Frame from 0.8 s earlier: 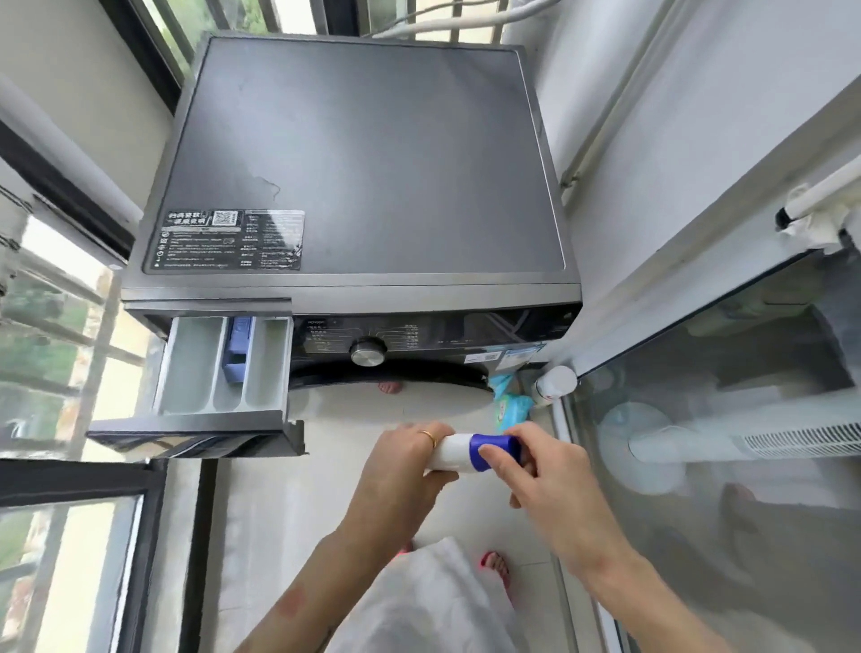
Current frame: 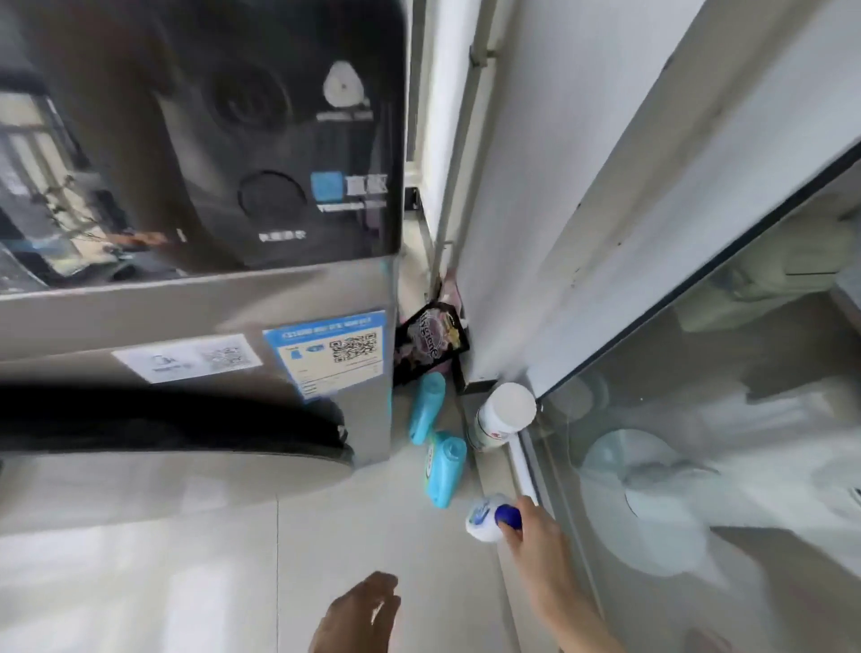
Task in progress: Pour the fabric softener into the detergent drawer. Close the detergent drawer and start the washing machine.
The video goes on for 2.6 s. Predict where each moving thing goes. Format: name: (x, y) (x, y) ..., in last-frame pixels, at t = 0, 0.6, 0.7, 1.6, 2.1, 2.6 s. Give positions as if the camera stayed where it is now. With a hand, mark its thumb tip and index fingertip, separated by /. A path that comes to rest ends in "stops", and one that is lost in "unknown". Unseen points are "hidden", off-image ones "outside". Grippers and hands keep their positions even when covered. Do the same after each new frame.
white bottle with blue cap: (491, 518) (505, 482) (505, 481) (452, 519) stops
left hand: (401, 587)/(409, 563) (327, 533)/(339, 526) (323, 540)/(332, 530) unknown
right hand: (504, 518)/(512, 522) (527, 487)/(527, 469) (516, 499)/(525, 474) outside outside outside

